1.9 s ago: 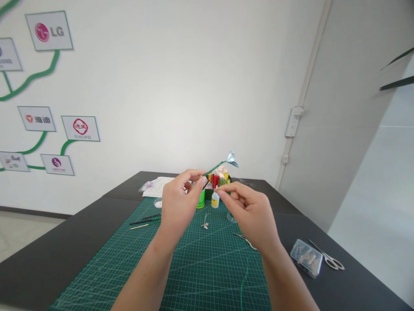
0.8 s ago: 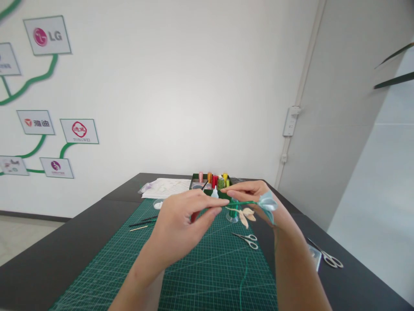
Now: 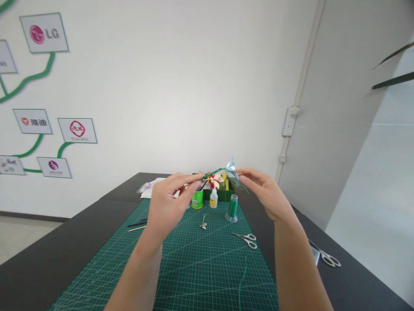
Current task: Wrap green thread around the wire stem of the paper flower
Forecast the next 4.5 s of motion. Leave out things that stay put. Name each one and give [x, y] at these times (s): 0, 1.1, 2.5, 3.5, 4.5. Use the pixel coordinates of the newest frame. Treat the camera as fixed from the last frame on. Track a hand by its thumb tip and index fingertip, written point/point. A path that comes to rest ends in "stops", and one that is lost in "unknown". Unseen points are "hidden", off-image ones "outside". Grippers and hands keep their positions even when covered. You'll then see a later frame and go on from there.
blue and peach paper flower on green stem: [217, 172] [226, 189] [218, 183] [204, 178] [187, 153]
long fine green wrapping thread: [240, 179] [244, 183] hidden [269, 178] [263, 183]
left hand: [198, 182]/[204, 177] [207, 193]/[217, 192] [200, 189]/[208, 186] [189, 186]/[193, 183] [178, 169]/[178, 161]
right hand: [238, 178]/[232, 175] [251, 181]/[243, 182] [225, 184]/[232, 188] [269, 165]/[273, 177] [264, 176]/[261, 179]

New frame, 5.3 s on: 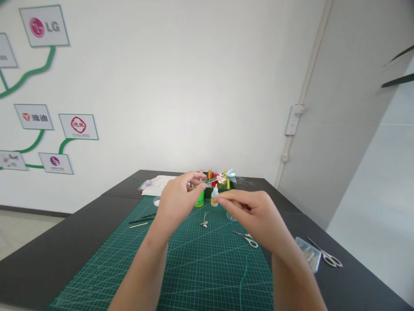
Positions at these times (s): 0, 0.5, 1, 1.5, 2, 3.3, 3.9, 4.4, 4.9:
blue and peach paper flower on green stem: [219, 178] [233, 233] [225, 187] [167, 144] [163, 143] [223, 192] [240, 217] [181, 147] [171, 144]
long fine green wrapping thread: [215, 199] [243, 183] [247, 183] [251, 183] [266, 203] [224, 209] [225, 180] [249, 186] [264, 195]
left hand: [204, 185]/[207, 179] [214, 224]/[219, 232] [203, 195]/[206, 195] [162, 161]/[161, 155] [157, 160]/[155, 154] [207, 194]/[212, 197] [216, 216]/[220, 214] [172, 165]/[172, 158] [166, 160]/[164, 154]
right hand: [218, 201]/[213, 208] [249, 187]/[242, 185] [218, 188]/[212, 189] [253, 179]/[248, 185] [267, 199]/[268, 203] [233, 213]/[222, 213] [227, 183]/[221, 182] [252, 182]/[245, 187] [268, 194]/[267, 196]

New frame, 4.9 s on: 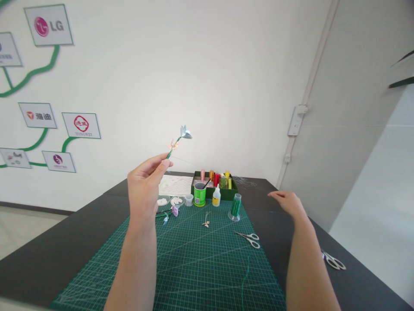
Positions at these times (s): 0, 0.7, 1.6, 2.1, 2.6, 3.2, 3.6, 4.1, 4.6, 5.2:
blue and peach paper flower on green stem: [175, 143] [222, 165] [237, 225] [246, 213] [183, 148] [167, 145] [222, 164] [222, 164] [248, 235] [233, 182]
long fine green wrapping thread: [267, 195] hidden [240, 183] [224, 188] [252, 189] [274, 199] [252, 165] [221, 191] [257, 191] [238, 185]
left hand: [170, 160]/[168, 154] [207, 177]/[211, 171] [216, 215]/[226, 222] [218, 210]/[226, 199] [173, 167]/[171, 159] [163, 164]/[161, 155] [204, 178]/[207, 171] [206, 177]/[211, 172] [226, 221]/[233, 227] [207, 189]/[216, 185]
right hand: [271, 194]/[269, 196] [231, 175]/[223, 162] [247, 185]/[240, 183] [222, 189]/[216, 190] [254, 178]/[252, 185] [277, 193]/[281, 201] [259, 166]/[254, 165] [220, 191]/[216, 199] [261, 192]/[256, 191] [237, 181]/[234, 187]

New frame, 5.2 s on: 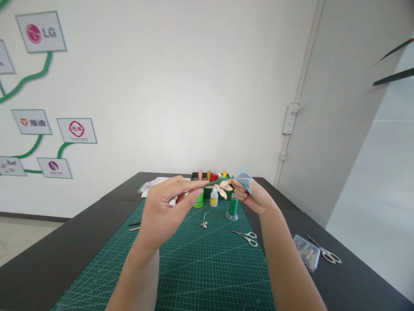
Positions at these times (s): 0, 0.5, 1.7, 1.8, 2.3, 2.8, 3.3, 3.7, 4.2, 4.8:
blue and peach paper flower on green stem: [224, 181] [162, 146] [220, 168] [218, 166] [222, 204] [243, 234] [219, 171] [167, 147] [161, 145] [211, 162]
long fine green wrapping thread: [232, 185] [252, 190] [218, 185] [212, 184] [225, 205] [233, 178] [217, 190] [247, 178] hidden hidden
left hand: [199, 190]/[207, 185] [156, 165]/[152, 157] [203, 181]/[209, 174] [202, 180]/[207, 173] [208, 203]/[212, 208] [216, 226]/[221, 232] [197, 183]/[204, 175] [163, 164]/[160, 156] [158, 163]/[156, 155] [197, 176]/[200, 169]
right hand: [230, 180]/[228, 186] [252, 188]/[253, 194] [218, 183]/[211, 181] [217, 184]/[210, 185] [231, 204]/[225, 207] [232, 181]/[228, 177] [220, 191]/[215, 192] [251, 177]/[247, 179] unknown

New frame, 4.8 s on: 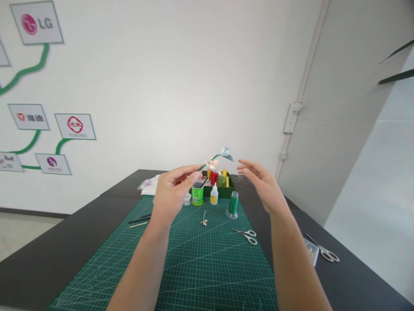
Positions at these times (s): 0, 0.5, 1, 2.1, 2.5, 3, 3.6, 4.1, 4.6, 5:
blue and peach paper flower on green stem: [213, 160] [212, 172] [232, 248] [155, 178] [161, 177] [210, 210] [218, 217] [215, 216] [228, 251] [237, 263]
long fine green wrapping thread: hidden [211, 191] [223, 203] [267, 228] hidden hidden hidden hidden [221, 221] [228, 212]
short scrap of green thread: [251, 302] [251, 302] [251, 302] [251, 302] [255, 296] [265, 200] [261, 217] stops
left hand: [198, 174]/[201, 166] [199, 179]/[204, 175] [216, 240]/[227, 247] [160, 186]/[158, 185] [165, 186]/[162, 184] [205, 218]/[207, 214] [212, 225]/[216, 219] [205, 222]/[209, 218] [215, 246]/[220, 248] [222, 255]/[225, 256]
right hand: [243, 171]/[238, 163] [216, 194]/[207, 193] [226, 201]/[221, 204] [269, 225]/[270, 231] [261, 299]/[264, 301] [269, 193]/[267, 192] [218, 228]/[209, 214] [210, 232]/[206, 227] [226, 219]/[221, 224] [232, 210]/[228, 211]

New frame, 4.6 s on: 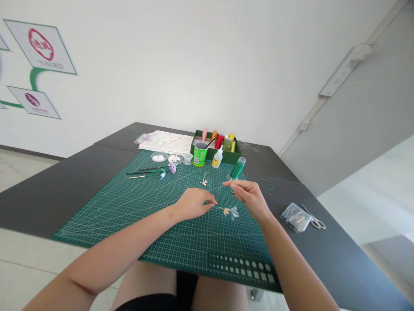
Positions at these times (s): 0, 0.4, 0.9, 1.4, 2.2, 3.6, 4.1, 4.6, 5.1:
blue and peach paper flower on green stem: [224, 210] [233, 222] [219, 177] [198, 157] [219, 178] [229, 215] [221, 183] [214, 179] [212, 175]
long fine green wrapping thread: [224, 184] [232, 176] [250, 179] [270, 180] [250, 195] [226, 181] [220, 189] [212, 200] [211, 203]
left hand: [212, 204]/[217, 206] [219, 213]/[222, 214] [211, 183]/[214, 179] [196, 167]/[196, 162] [211, 185]/[215, 181] [217, 209]/[220, 211] [209, 187]/[213, 184] [204, 180]/[208, 178] [202, 180]/[206, 177]
right hand: [230, 183]/[223, 187] [238, 175]/[232, 176] [253, 172]/[261, 183] [274, 178]/[276, 186] [215, 186]/[211, 174] [229, 181]/[224, 182] [220, 189]/[217, 192] [214, 200]/[211, 202] [213, 205]/[209, 206]

